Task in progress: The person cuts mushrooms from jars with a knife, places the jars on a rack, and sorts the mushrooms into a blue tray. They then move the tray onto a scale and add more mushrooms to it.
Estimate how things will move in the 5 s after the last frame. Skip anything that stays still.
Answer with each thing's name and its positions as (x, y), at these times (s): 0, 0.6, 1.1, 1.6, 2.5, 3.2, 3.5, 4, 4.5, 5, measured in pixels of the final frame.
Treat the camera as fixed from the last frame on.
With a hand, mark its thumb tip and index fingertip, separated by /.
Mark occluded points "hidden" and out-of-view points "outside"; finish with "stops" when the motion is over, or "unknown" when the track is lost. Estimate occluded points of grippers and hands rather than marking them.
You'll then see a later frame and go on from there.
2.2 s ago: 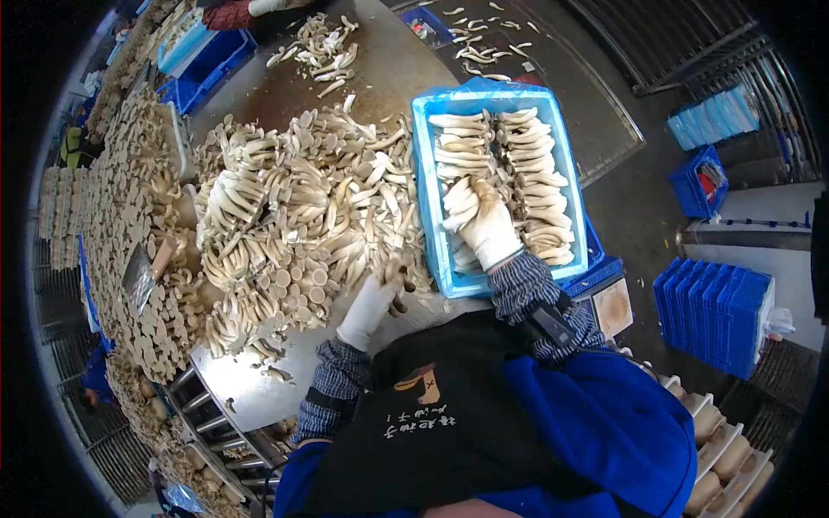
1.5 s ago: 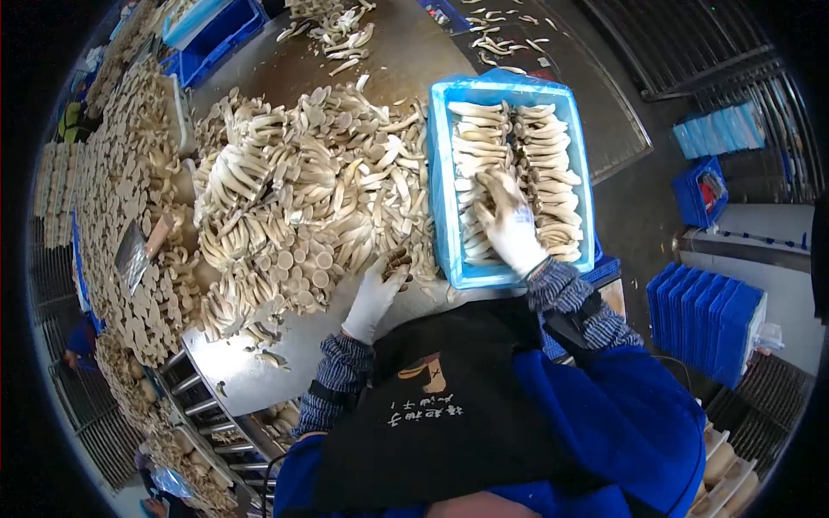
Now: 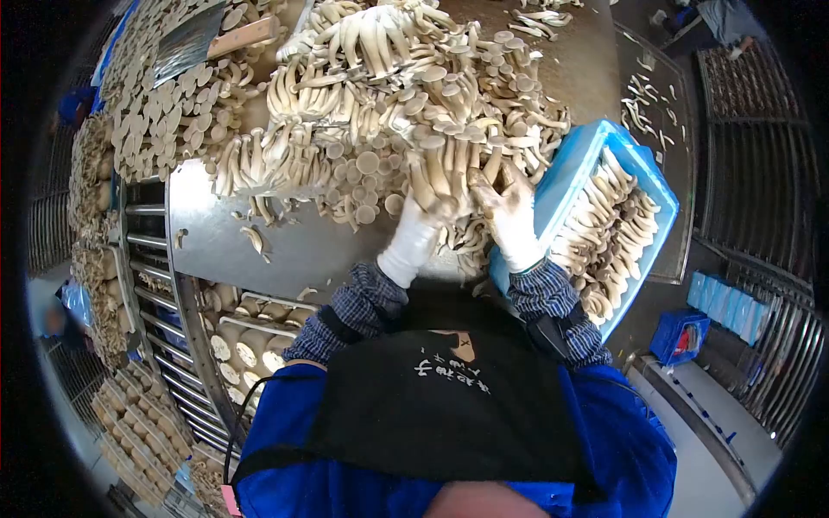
bunch of brown-capped mushrooms: (443, 162) (436, 169) (435, 152) (425, 157) (456, 178) (416, 169) (463, 178) (542, 223) (618, 220) (597, 211)
small handful of mushrooms: hidden hidden hidden hidden hidden hidden hidden (421, 186) (475, 214) (454, 200)
left hand: (454, 203)/(446, 166) (435, 191)/(434, 161) (442, 189)/(434, 154) (445, 200)/(442, 175) (453, 197)/(424, 155) (404, 172)/(420, 148) (444, 203)/(444, 178) (445, 191)/(403, 145) (496, 217)/(471, 178) (473, 216)/(466, 179)
right hand: (478, 186)/(485, 159) (476, 216)/(488, 191) (472, 197)/(490, 165) (460, 204)/(480, 158) (460, 207)/(500, 157) (495, 183)/(492, 161) (465, 201)/(465, 186) (548, 212)/(551, 194) (624, 218)/(627, 209) (608, 229)/(606, 227)

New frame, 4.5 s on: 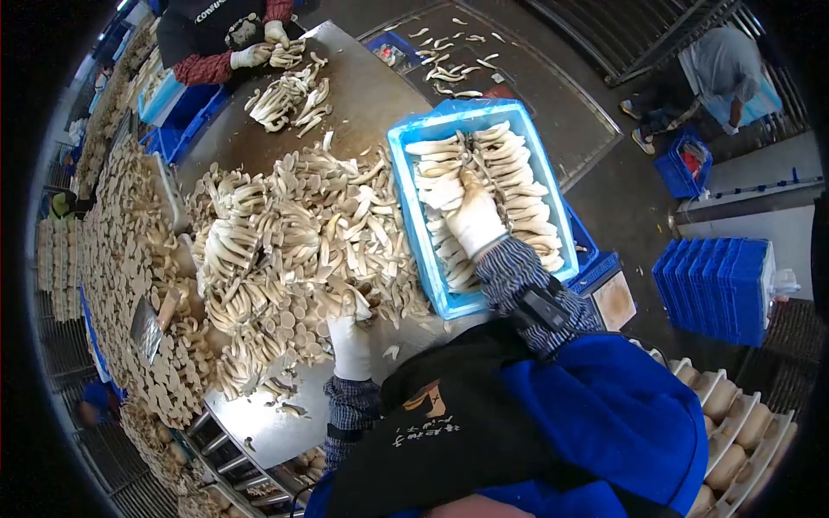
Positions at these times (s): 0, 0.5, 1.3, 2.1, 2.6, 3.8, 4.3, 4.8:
small handful of mushrooms: (345, 300) (332, 301) (341, 307) (340, 303) (338, 311) (350, 289) (477, 150) (493, 140)
left hand: (348, 294)/(330, 278) (349, 300)/(331, 281) (348, 308)/(347, 290) (337, 302)/(344, 289) (323, 321)/(340, 296) (326, 321)/(335, 307) (350, 321)/(350, 307) (366, 361)/(361, 350)
right hand: (450, 183)/(450, 172) (458, 200)/(451, 202) (439, 149)/(436, 135) (423, 183)/(418, 171) (361, 299)/(346, 271) (334, 288)/(335, 284) (479, 153)/(469, 140) (500, 146)/(485, 123)

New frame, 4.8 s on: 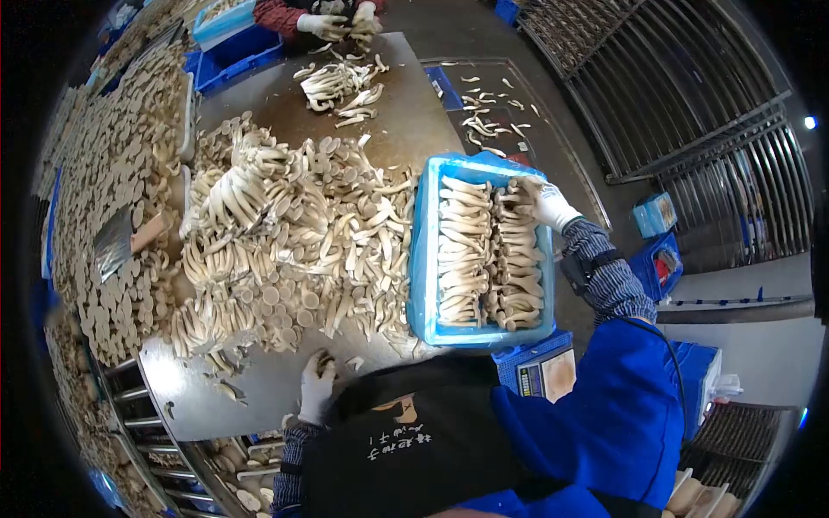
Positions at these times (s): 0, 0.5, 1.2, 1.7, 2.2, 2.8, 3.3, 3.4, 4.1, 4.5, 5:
bunch of wide-capped mushrooms: hidden hidden hidden (303, 221) (325, 264) (325, 281) (301, 304) (297, 303) (282, 285) (261, 292) (296, 295)
left hand: (331, 364)/(328, 352) (304, 348)/(270, 339) (299, 347)/(282, 341) (307, 284)/(294, 270) (340, 287)/(309, 258) (347, 304)/(313, 270) (311, 310)/(279, 283) (316, 320)/(294, 291) (309, 293)/(293, 271) (287, 301)/(259, 269) (318, 314)/(296, 276)
right hand: (522, 208)/(517, 184) (513, 211)/(518, 180) (312, 248)/(313, 212) (301, 224)/(298, 197) (331, 274)/(328, 265) (341, 287)/(343, 248) (329, 310)/(327, 283) (330, 302)/(328, 277) (296, 281)/(293, 263) (303, 282)/(299, 263) (343, 296)/(336, 265)

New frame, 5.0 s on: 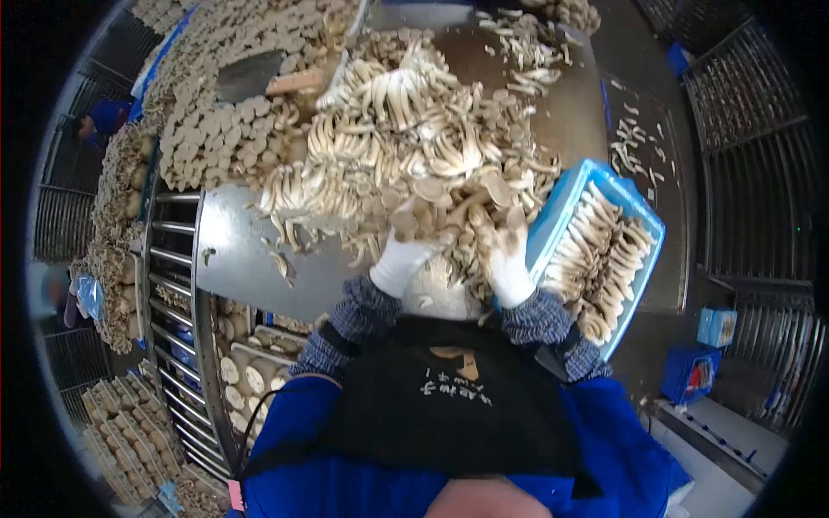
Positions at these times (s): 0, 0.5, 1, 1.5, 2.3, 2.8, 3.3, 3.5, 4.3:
bunch of wide-capped mushrooms: (434, 207) (471, 213) (427, 193) (466, 200) (503, 211) (523, 241) (496, 237) (485, 232) (530, 283)
left hand: (447, 235)/(439, 191) (469, 252)/(463, 207) (426, 202)/(424, 177) (453, 215)/(456, 196) (465, 241)/(465, 222) (477, 271)/(471, 228) (484, 257)/(486, 236) (478, 245)/(479, 224) (527, 312)/(525, 305)
right hand: (481, 231)/(487, 201) (480, 230)/(482, 203) (497, 201)/(488, 196) (484, 210)/(482, 195) (493, 226)/(502, 196) (502, 256)/(504, 233) (489, 247)/(488, 237) (484, 258)/(480, 234) (524, 287)/(518, 265)

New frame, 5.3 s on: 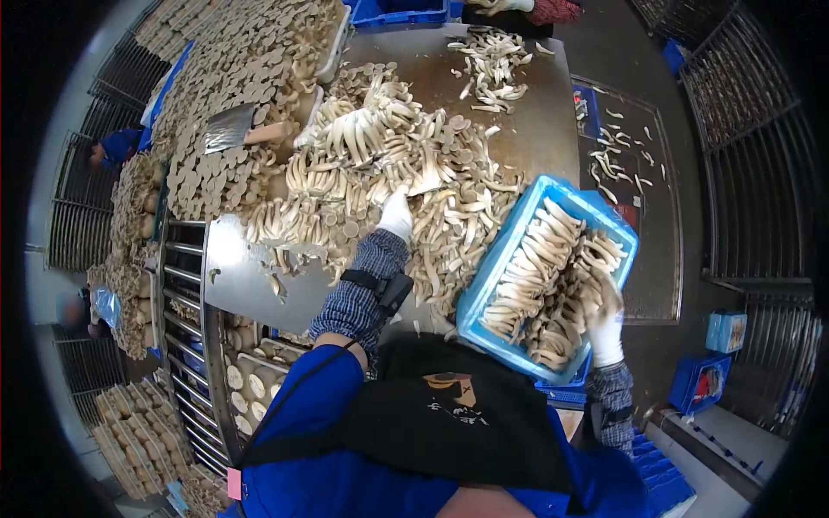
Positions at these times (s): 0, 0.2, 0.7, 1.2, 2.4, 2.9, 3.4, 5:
cluster of thick-stemmed mushrooms: (417, 174) (422, 170) (407, 221) (418, 266) (410, 240) (393, 228) (406, 256) (409, 246)
small bunch of round-capped mushrooms: hidden hidden hidden hidden (457, 243) (493, 264) (556, 348) (555, 351)
left hand: (406, 182)/(413, 183) (414, 178)/(419, 176) (403, 242)/(404, 223) (428, 297)/(409, 244) (418, 268)/(403, 230) (405, 250)/(390, 214) (415, 265)/(412, 241) (400, 259)/(406, 239)
right hand: (585, 291)/(594, 272) (539, 281)/(544, 263) (432, 227)/(438, 204) (441, 302)/(453, 249) (432, 261)/(433, 237) (482, 290)/(483, 267) (562, 355)/(569, 341) (426, 275)/(430, 252)

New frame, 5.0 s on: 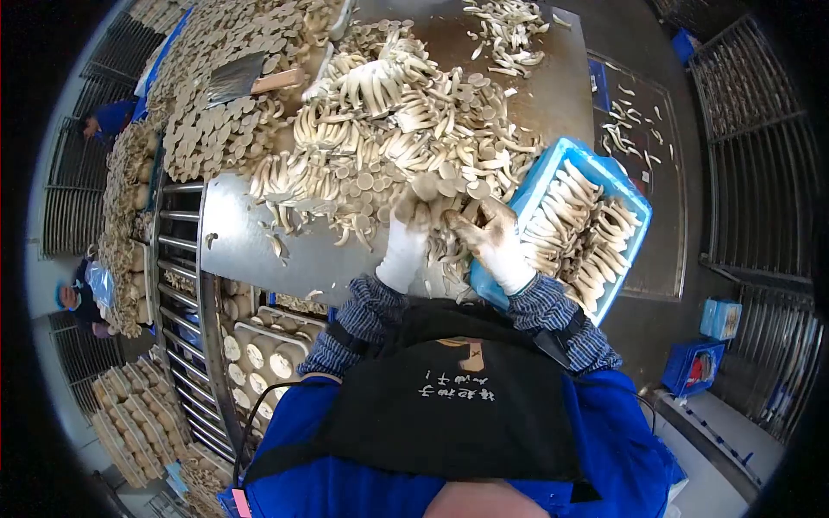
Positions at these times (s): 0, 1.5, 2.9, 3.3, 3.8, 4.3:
cluster of thick-stemmed mushrooms: (438, 194) (457, 238) (476, 255) (461, 242) (440, 249) (423, 260)
left hand: (427, 207)/(432, 188) (464, 250)/(476, 236) (476, 265)/(484, 248) (470, 243)/(479, 236) (450, 249)/(449, 223) (426, 258)/(431, 242)
right hand: (458, 223)/(461, 201) (625, 339)/(625, 344) (495, 269)/(491, 261) (535, 289)/(528, 288) (530, 302)/(537, 281) (507, 291)/(508, 279)

